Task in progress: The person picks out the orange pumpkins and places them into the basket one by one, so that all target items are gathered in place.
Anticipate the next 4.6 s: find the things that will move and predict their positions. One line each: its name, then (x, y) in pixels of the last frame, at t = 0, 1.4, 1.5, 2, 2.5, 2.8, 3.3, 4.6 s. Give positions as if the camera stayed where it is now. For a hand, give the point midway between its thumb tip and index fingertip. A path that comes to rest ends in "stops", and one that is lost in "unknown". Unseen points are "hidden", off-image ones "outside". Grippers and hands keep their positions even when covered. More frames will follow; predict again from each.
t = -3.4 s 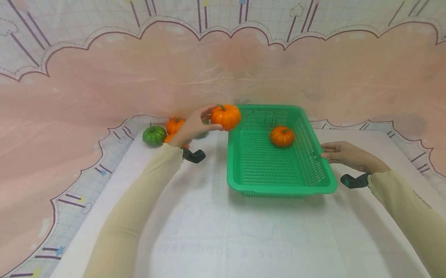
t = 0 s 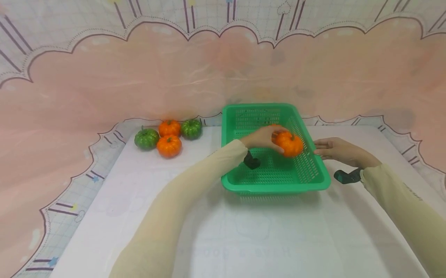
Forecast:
orange pumpkin: (289, 144) (287, 170) (286, 170) (288, 172) stops
left hand: (282, 142) (282, 166) (282, 167) (282, 168) (280, 170) (281, 170) (279, 168) (284, 157)

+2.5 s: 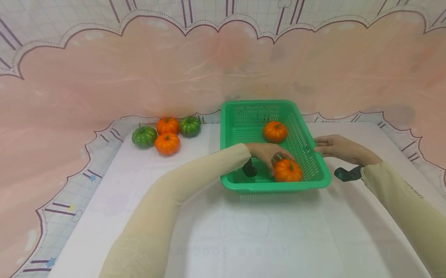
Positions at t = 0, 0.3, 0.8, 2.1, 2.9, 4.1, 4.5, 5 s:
left hand: (280, 168) (280, 167) (279, 165) (284, 155) (285, 141) (259, 132) (242, 124) (215, 124)

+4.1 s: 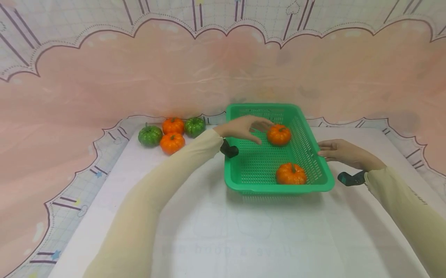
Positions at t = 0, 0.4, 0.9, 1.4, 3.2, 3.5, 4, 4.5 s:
left hand: (264, 134) (247, 126) (221, 126) (203, 126) (163, 132) (163, 136) (163, 139) (164, 140)

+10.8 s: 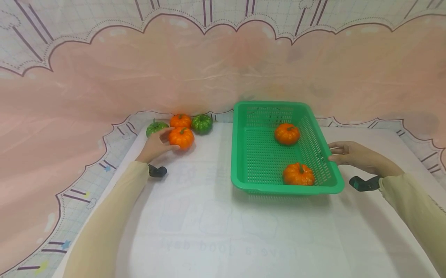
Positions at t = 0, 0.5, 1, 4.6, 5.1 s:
orange pumpkin: hidden (183, 135) (189, 132) hidden (292, 121)

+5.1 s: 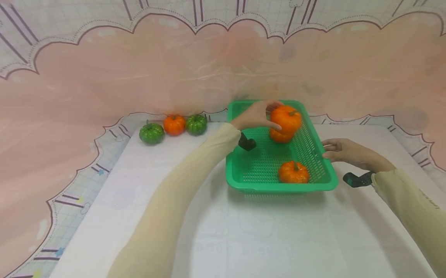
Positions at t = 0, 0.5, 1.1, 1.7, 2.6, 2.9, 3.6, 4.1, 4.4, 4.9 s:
orange pumpkin: (286, 120) (292, 129) (294, 135) (291, 140) (288, 146) stops
left hand: (278, 117) (285, 125) (288, 133) (284, 137) (283, 142) (282, 144) stops

